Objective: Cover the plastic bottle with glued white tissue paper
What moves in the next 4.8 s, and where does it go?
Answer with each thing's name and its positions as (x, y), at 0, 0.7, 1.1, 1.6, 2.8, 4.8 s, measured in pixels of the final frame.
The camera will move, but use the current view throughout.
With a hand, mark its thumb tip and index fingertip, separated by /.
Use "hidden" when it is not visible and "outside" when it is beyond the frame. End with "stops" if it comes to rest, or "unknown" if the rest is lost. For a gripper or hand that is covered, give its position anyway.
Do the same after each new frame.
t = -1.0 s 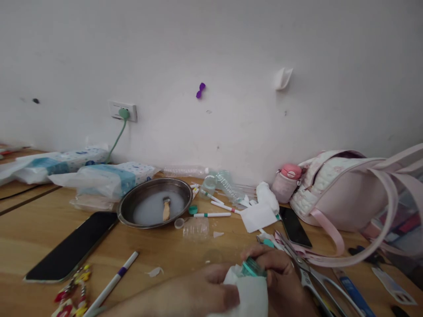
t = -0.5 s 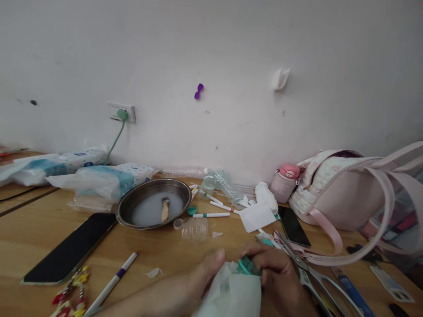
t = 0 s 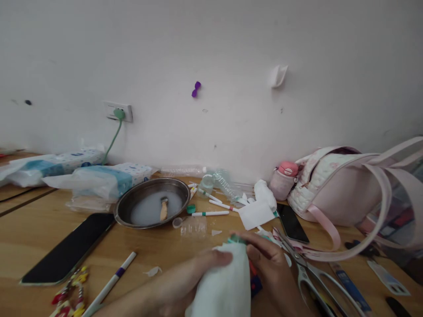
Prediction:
plastic bottle wrapped in white tissue: (223, 284) (192, 275) (201, 270) (209, 265) (200, 250) (222, 258)
left hand: (229, 251)/(235, 265) (207, 232)/(225, 254) (213, 223)/(227, 244) (210, 219)/(220, 231) (183, 208)/(201, 211) (224, 233)/(232, 233)
right hand: (248, 246)/(240, 235) (275, 223)/(277, 241) (252, 236)/(251, 239) (227, 295)/(223, 236) (257, 255)/(218, 234) (250, 229)/(242, 241)

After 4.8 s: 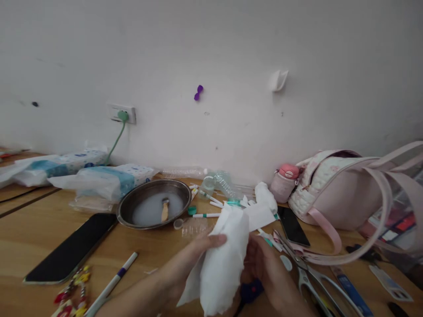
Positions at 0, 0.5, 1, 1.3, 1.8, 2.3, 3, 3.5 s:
plastic bottle wrapped in white tissue: (223, 259) (182, 228) (134, 220) (127, 214) (122, 211) (122, 210) (125, 211) (132, 213)
wooden-handled glue brush: (165, 210) (165, 210) (165, 210) (165, 210) (163, 208) (168, 197) (197, 191) (195, 189)
left hand: (225, 235)/(233, 234) (173, 209)/(190, 210) (124, 217)/(136, 202) (98, 210)/(121, 201) (99, 211)/(113, 200) (97, 213)/(111, 202) (106, 214)/(114, 203) (117, 216)/(121, 205)
right hand: (251, 230)/(243, 243) (241, 238)/(246, 256) (202, 306)/(199, 311) (178, 259)/(179, 262) (161, 208)/(168, 205) (169, 194)/(174, 193) (207, 173)/(211, 180) (206, 173)/(209, 182)

